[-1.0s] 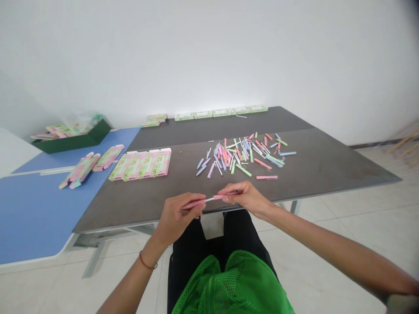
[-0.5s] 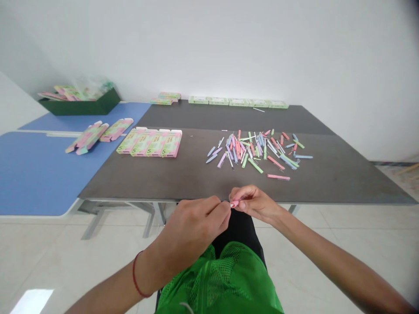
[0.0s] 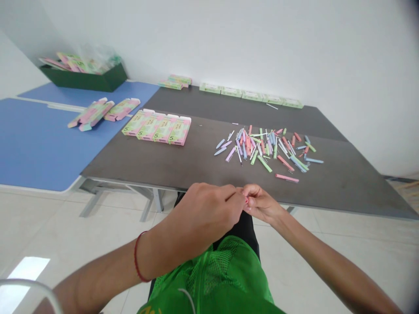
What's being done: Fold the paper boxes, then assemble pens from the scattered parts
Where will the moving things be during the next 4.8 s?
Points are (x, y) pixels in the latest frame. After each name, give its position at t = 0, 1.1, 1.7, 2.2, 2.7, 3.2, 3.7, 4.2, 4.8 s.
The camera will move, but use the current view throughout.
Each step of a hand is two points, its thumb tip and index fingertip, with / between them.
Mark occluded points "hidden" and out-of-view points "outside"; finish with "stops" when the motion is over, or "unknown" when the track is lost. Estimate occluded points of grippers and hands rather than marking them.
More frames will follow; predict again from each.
pink pen front section with white refill: hidden hidden (234, 194) hidden hidden hidden hidden hidden (219, 189)
pink pen rear barrel: (247, 201) (243, 196) (240, 190) (242, 191) (250, 196) (246, 195) (243, 195) (243, 193) (254, 188)
left hand: (233, 205)/(230, 212) (224, 200)/(223, 207) (231, 197)/(229, 204) (235, 199)/(228, 205) (232, 202)/(229, 208) (224, 199)/(225, 208) (231, 196)/(229, 200) (236, 201)/(233, 202) (229, 193)/(223, 188)
right hand: (249, 203)/(244, 198) (241, 199)/(236, 194) (240, 195)/(241, 189) (243, 195)/(243, 189) (251, 197)/(245, 194) (245, 196)/(239, 194) (245, 193)/(242, 190) (241, 198)/(246, 191) (241, 193)/(245, 186)

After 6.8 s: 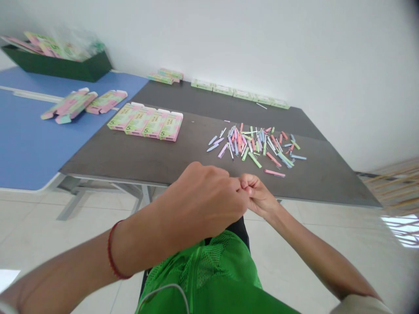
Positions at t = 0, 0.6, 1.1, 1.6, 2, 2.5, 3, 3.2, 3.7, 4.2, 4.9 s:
pink pen rear barrel: (248, 189) (242, 185) (246, 183) (249, 184) (250, 184) (244, 183) (242, 190) (241, 186) (240, 185) (239, 184) (249, 186)
left hand: (227, 194)/(221, 206) (227, 183)/(217, 194) (231, 189)/(224, 192) (223, 192)/(228, 189) (225, 195)/(232, 193) (230, 193)/(229, 194) (224, 200)/(217, 211) (219, 199)/(213, 212) (224, 189)/(217, 203) (221, 191)/(218, 196) (227, 194)/(225, 190)
right hand: (248, 191)/(244, 190) (242, 187)/(245, 183) (240, 189)/(247, 184) (240, 192)/(243, 182) (239, 194)/(243, 180) (242, 191)/(241, 178) (245, 191)/(241, 184) (243, 190)/(238, 183) (233, 189)/(231, 184) (232, 190)/(238, 181) (240, 194)/(239, 181)

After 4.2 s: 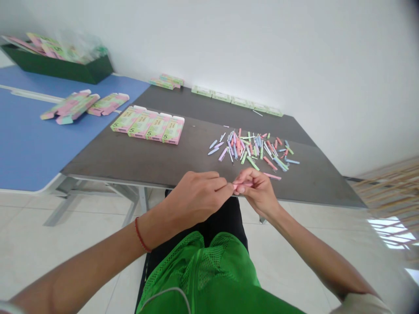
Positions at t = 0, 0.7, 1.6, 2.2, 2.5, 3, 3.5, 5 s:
pink pen front section with white refill: hidden (222, 188) (229, 188) (228, 191) (227, 214) (221, 220) (232, 214) (221, 157)
pink pen rear barrel: (241, 185) (250, 186) (245, 192) (243, 200) (242, 209) (242, 211) (241, 211) (234, 178)
left hand: (226, 191)/(222, 196) (231, 193)/(228, 190) (247, 195)/(239, 166) (246, 199)/(242, 198) (245, 212)/(244, 209) (245, 217)/(242, 212) (240, 211)/(245, 216) (238, 168)/(230, 169)
right hand: (235, 190)/(240, 181) (242, 194)/(241, 182) (240, 196)/(236, 195) (240, 204)/(237, 198) (244, 219)/(241, 207) (244, 221)/(240, 208) (238, 221)/(238, 209) (233, 172)/(227, 171)

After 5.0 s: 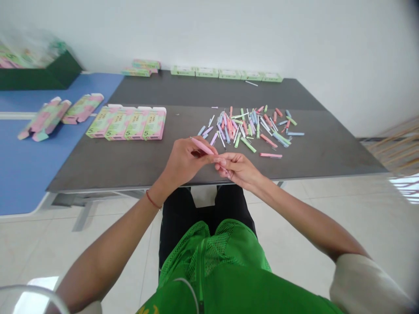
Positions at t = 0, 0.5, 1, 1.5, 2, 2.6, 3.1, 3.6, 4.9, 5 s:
pink pen front section with white refill: (203, 147) (200, 141) (200, 140) (194, 138) (190, 151) (196, 160) (196, 162) (187, 168) (169, 185) (170, 188)
pink pen rear barrel: (223, 167) (221, 161) (220, 161) (224, 161) (224, 167) (223, 173) (223, 176) (230, 186) (220, 185) (222, 186)
left hand: (224, 156)/(216, 158) (217, 153)/(212, 154) (217, 151)/(212, 153) (214, 148)/(208, 151) (208, 156)/(205, 160) (210, 162)/(208, 166) (211, 167)/(210, 168) (209, 178)/(210, 177) (204, 183)/(204, 183) (205, 187)/(205, 186)
right hand: (219, 161)/(215, 161) (215, 155)/(213, 157) (210, 155)/(212, 156) (218, 163)/(216, 158) (221, 178)/(222, 168) (222, 182)/(220, 173) (222, 187)/(219, 177) (228, 194)/(224, 186) (221, 191)/(216, 189) (220, 191)/(216, 190)

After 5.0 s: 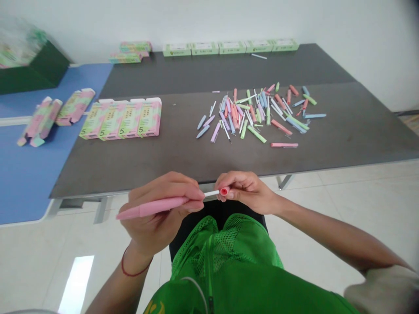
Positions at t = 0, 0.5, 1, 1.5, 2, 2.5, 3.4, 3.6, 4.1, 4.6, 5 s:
pink pen front section with white refill: (159, 206) (164, 220) (178, 217) (171, 211) (168, 191) (190, 165) (210, 148) (213, 153) (221, 155) (224, 151) (207, 142)
pink pen rear barrel: (225, 191) (221, 199) (221, 195) (219, 192) (217, 186) (224, 172) (240, 149) (241, 149) (239, 151) (240, 149) (243, 145)
left hand: (204, 199)/(204, 198) (216, 213)/(218, 209) (215, 213)/(223, 211) (216, 204)/(220, 198) (211, 190)/(211, 190) (214, 172)/(214, 170) (218, 156)/(221, 154) (219, 160)/(223, 161) (210, 171)/(226, 166) (206, 157)/(214, 159) (220, 152)/(226, 146)
right hand: (224, 197)/(219, 195) (221, 203)/(215, 201) (220, 203)/(214, 201) (220, 199)/(213, 196) (217, 192)/(210, 194) (220, 175)/(212, 177) (239, 150)/(233, 146) (240, 150)/(234, 149) (241, 151)/(234, 149) (243, 150)/(238, 151) (248, 146)/(241, 147)

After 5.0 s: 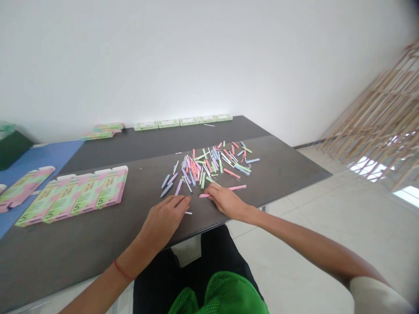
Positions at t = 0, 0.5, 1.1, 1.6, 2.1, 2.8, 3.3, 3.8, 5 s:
pink pen rear barrel: (206, 195) (212, 191) (217, 187) (229, 178) (229, 177) (231, 190) (230, 178) (230, 178) (223, 185)
left hand: (186, 208)/(191, 200) (200, 197)/(202, 196) (201, 200)/(204, 198) (197, 196)/(201, 195) (196, 196)/(197, 197) (199, 196)/(200, 195) (204, 204)/(207, 203) (196, 194)/(198, 197) (200, 197)/(200, 196)
right hand: (210, 196)/(205, 198) (214, 193)/(209, 196) (219, 188)/(214, 190) (231, 180)/(228, 179) (231, 177)/(225, 177) (231, 190)/(227, 191) (232, 180)/(227, 179) (233, 179)/(229, 180) (213, 193)/(215, 196)

